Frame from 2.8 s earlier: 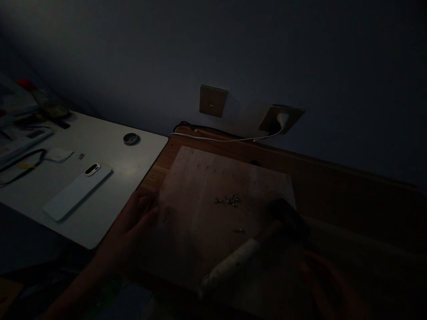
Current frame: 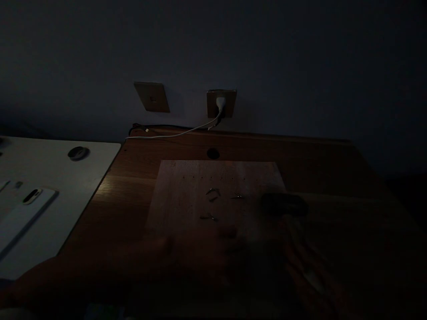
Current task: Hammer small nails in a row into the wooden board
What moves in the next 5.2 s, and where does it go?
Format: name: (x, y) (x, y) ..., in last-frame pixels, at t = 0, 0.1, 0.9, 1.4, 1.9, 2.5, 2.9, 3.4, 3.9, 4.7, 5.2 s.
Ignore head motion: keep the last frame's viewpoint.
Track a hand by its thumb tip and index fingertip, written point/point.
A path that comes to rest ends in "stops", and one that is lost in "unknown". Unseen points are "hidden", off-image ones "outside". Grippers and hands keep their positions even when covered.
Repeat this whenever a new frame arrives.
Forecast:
hammer with white handle: (302, 252) (301, 250) (300, 234) (301, 223) (285, 199) (284, 189) (292, 187) (290, 192) (289, 195) stops
left hand: (243, 281)/(234, 272) (243, 244)/(237, 245) (254, 176)/(258, 177) (254, 179)/(257, 181) (255, 169)/(261, 170) (255, 162)/(259, 161) (253, 163)/(262, 158) (255, 163)/(264, 154) (256, 163)/(263, 154) (240, 176)/(237, 170) (246, 160)/(251, 162)

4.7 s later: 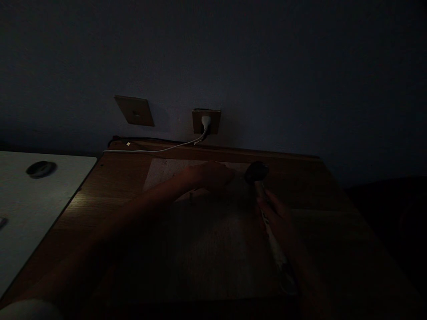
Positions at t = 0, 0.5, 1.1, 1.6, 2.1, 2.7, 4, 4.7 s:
hammer with white handle: (267, 220) (267, 221) (267, 221) (267, 221) (267, 220) (252, 221) (264, 218) (264, 218)
left hand: (225, 193)/(222, 186) (231, 178)/(236, 179) (226, 174)/(230, 176) (223, 176)/(226, 179) (226, 176)/(233, 179) (228, 176)/(240, 165) (214, 183)/(219, 181) (216, 177)/(220, 178)
right hand: (254, 195)/(254, 192) (255, 195)/(254, 194) (254, 195)/(253, 192) (255, 195)/(254, 193) (253, 195)/(253, 191) (241, 200)/(238, 187) (253, 194)/(254, 195) (253, 194)/(254, 189)

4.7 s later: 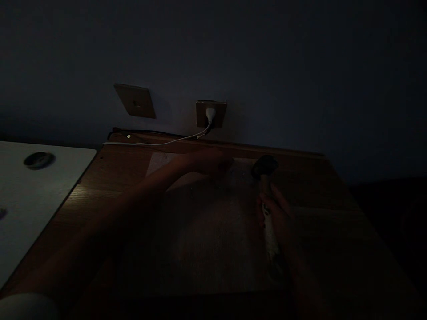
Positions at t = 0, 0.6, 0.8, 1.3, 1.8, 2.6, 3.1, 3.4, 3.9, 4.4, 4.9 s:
hammer with white handle: (268, 215) (267, 215) (268, 215) (264, 211) (241, 215) (245, 214) (249, 215) (249, 215) (250, 215) (250, 215) (246, 213)
left hand: (219, 172)/(223, 173) (218, 170)/(222, 171) (217, 171)/(220, 171) (221, 173)/(223, 173) (220, 173)/(226, 164) (215, 182)/(217, 180) (220, 190)/(223, 190) (213, 182)/(217, 184) (206, 167)/(210, 171) (208, 169)/(210, 175) (211, 172)/(215, 171)
right hand: (258, 191)/(258, 185) (257, 191)/(258, 187) (258, 191)/(259, 189) (254, 188)/(253, 180) (234, 196)/(234, 179) (238, 195)/(237, 183) (243, 193)/(240, 184) (242, 194)/(239, 189) (242, 193)/(241, 194) (241, 193)/(240, 193) (235, 191)/(232, 185)

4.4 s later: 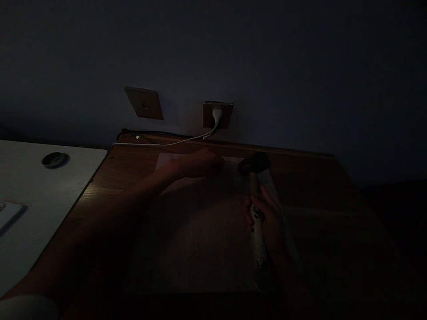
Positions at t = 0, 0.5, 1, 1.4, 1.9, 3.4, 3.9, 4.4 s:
hammer with white handle: (257, 216) (253, 214) (236, 216) (235, 216) (234, 216) (247, 214) (244, 215) (226, 210)
small metal nail: (224, 187) (224, 187) (224, 187) (224, 187) (224, 187) (210, 166) stops
left hand: (214, 169)/(217, 175) (217, 172)/(221, 172) (218, 174)/(225, 165) (216, 172)/(224, 161) (217, 174)/(224, 163) (204, 171)/(209, 169) (204, 173)/(210, 172) (207, 173)/(213, 163)
right hand: (248, 194)/(247, 194) (242, 192)/(239, 185) (228, 197)/(229, 180) (225, 196)/(225, 181) (225, 197)/(225, 182) (241, 194)/(239, 188) (235, 195)/(233, 183) (218, 189)/(216, 177)

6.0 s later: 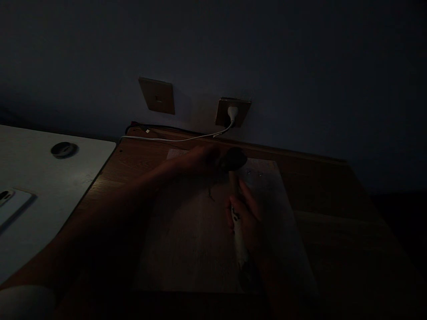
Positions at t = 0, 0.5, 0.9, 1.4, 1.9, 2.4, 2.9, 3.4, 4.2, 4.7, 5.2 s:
hammer with white handle: (236, 212) (243, 215) (244, 221) (252, 232) (249, 221) (243, 207) (244, 208) (247, 216) (252, 229) (251, 225) (236, 202)
small metal nail: (209, 190) (209, 190) (209, 190) (209, 190) (209, 190) (209, 190) (209, 190) (206, 176) (200, 158) (203, 162) (204, 159)
left hand: (215, 170)/(219, 159) (216, 182)/(217, 183) (209, 177)/(210, 180) (207, 168)/(213, 166) (207, 169)/(213, 165) (211, 171)/(217, 159) (210, 171)/(216, 160) (204, 190)/(209, 191) (193, 164)/(195, 169) (198, 168)/(202, 173) (197, 170)/(206, 164)
right hand: (228, 193)/(230, 177) (238, 194)/(241, 183) (239, 187)/(233, 186) (230, 201)/(229, 203) (229, 191)/(230, 196) (220, 181)/(222, 184) (221, 181)/(222, 183) unknown

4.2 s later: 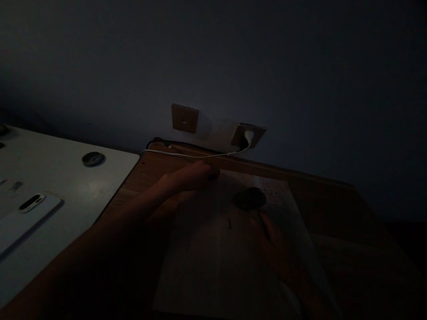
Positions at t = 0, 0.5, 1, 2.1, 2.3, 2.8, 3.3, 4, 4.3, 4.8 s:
hammer with white handle: (272, 249) (269, 245) (256, 220) (251, 217) (251, 216) (244, 217) (242, 217) (267, 242) (267, 244) (270, 251)
small metal nail: (218, 173) (220, 178) (221, 175) (220, 174) hidden hidden hidden (218, 182) stops
small metal nail: (229, 224) (229, 224) (229, 224) (229, 224) (229, 224) (229, 224) (229, 224) (218, 200) (213, 191) (207, 177)
left hand: (210, 179)/(212, 184) (214, 183)/(218, 188) (213, 184)/(221, 179) (214, 186)/(221, 179) (215, 184)/(221, 178) (216, 184)/(222, 172) (213, 183)/(220, 171) (228, 246)/(232, 242) (228, 243)/(224, 239) (201, 178)/(207, 178)
right hand: (251, 217)/(246, 216) (252, 217)/(248, 214) (237, 195)/(232, 200) (234, 193)/(229, 195) (234, 192)/(228, 194) (230, 194)/(225, 196) (230, 194)/(225, 196) (252, 220)/(247, 217) stops

